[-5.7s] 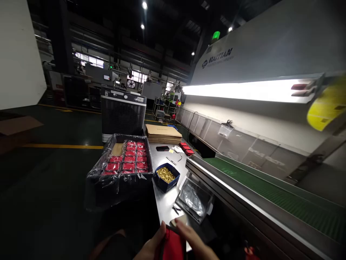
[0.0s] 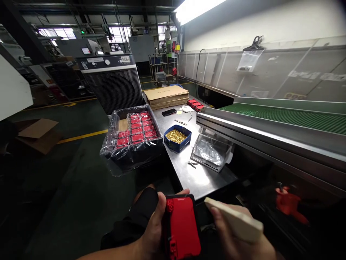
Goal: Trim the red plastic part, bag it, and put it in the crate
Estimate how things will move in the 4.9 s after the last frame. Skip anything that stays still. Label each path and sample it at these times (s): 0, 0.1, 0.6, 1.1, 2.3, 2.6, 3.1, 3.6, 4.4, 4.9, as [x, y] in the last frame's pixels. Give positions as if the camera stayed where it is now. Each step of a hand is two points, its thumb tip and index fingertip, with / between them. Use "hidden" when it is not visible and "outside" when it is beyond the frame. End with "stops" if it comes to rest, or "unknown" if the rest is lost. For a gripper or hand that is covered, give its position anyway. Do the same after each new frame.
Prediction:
red and black plastic housing: [183, 227] [182, 222] [178, 219] [180, 210] [178, 217] [177, 215] [172, 219] [171, 213] [182, 209] [186, 225]
beige half-round pad: hidden [232, 206] [199, 179] stops
metal nail clippers: [192, 164] [192, 164] [192, 164] [192, 164] [192, 164] [192, 164] hidden hidden [219, 231] [214, 251]
left hand: [162, 189]/[188, 191] [161, 187]/[189, 191] [157, 184]/[187, 187] [168, 209]/[179, 178] [174, 251]/[182, 183] [165, 215]/[181, 184] [150, 186]/[183, 195] [148, 183]/[182, 198] [184, 243]/[192, 190] outside/[194, 201]

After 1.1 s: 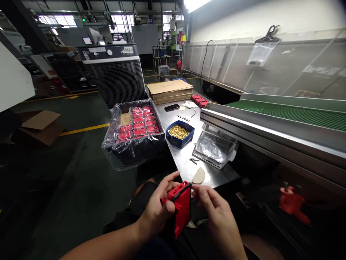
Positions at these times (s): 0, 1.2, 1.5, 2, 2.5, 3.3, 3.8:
red and black plastic housing: [182, 207] [179, 214] [179, 212] [173, 215] [172, 210] [184, 207] [188, 222]
metal nail clippers: [194, 160] [194, 160] [194, 160] hidden hidden [222, 230] [217, 250]
left hand: [170, 206]/[181, 175] [176, 249]/[184, 180] [167, 212]/[182, 182] [151, 182]/[184, 192] [150, 179]/[183, 195] [187, 241]/[194, 188] outside/[197, 199]
right hand: [199, 186]/[192, 187] [193, 209]/[191, 211] [193, 163]/[194, 163] [185, 165]/[186, 164] [187, 166]/[187, 164] [228, 220]/[220, 225] [217, 218]/[212, 195]

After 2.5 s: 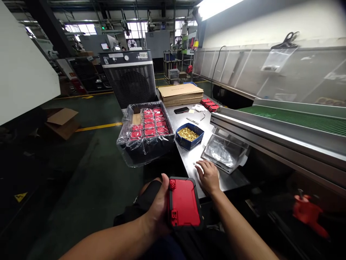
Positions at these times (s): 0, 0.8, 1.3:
red and black plastic housing: [184, 203] [196, 200] [200, 213]
metal nail clippers: hidden [233, 223] [229, 237]
left hand: [164, 173]/[194, 191] [200, 227]/[204, 185] outside/[208, 194]
right hand: [196, 167]/[196, 165] [237, 219]/[228, 224] [226, 216]/[221, 194]

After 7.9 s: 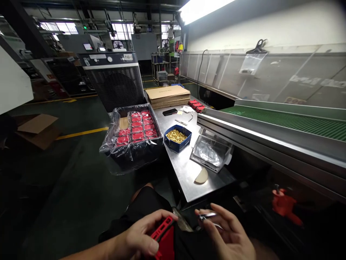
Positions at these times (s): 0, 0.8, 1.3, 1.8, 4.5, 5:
red and black plastic housing: [164, 238] [149, 235] [160, 232] [159, 235] [172, 234] [184, 230]
metal nail clippers: hidden [198, 201] [190, 207] [162, 220] hidden [207, 205]
left hand: [158, 254]/[177, 220] [153, 216]/[145, 221] [151, 188]/[170, 203] [155, 190]/[174, 204] [158, 188]/[181, 211] [170, 203]/[178, 203]

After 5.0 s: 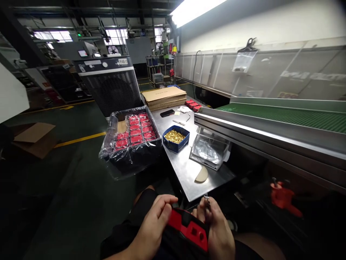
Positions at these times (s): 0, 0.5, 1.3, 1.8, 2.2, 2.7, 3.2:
red and black plastic housing: [187, 229] [192, 235] [192, 242] [188, 230] [189, 233] [199, 236] [195, 244]
metal nail clippers: [208, 202] [206, 202] [202, 202] [212, 196] [221, 212] [238, 208] [214, 213]
left hand: [171, 202]/[179, 203] [191, 250]/[192, 219] outside/[182, 233] outside/[184, 230] outside/[186, 224] [194, 250]/[178, 238] outside/[203, 223]

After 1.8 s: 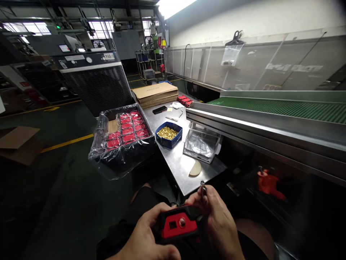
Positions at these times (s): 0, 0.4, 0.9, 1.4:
red and black plastic housing: [180, 225] [182, 228] [191, 230] [187, 239]
metal nail clippers: [203, 189] [212, 204] [227, 198] [204, 206]
left hand: outside/[177, 226] [172, 257]/[178, 220] [186, 244]/[171, 234] outside/[196, 216]
right hand: [207, 188]/[195, 199] [218, 203]/[204, 203] [234, 201]/[218, 197] [211, 210]/[196, 196]

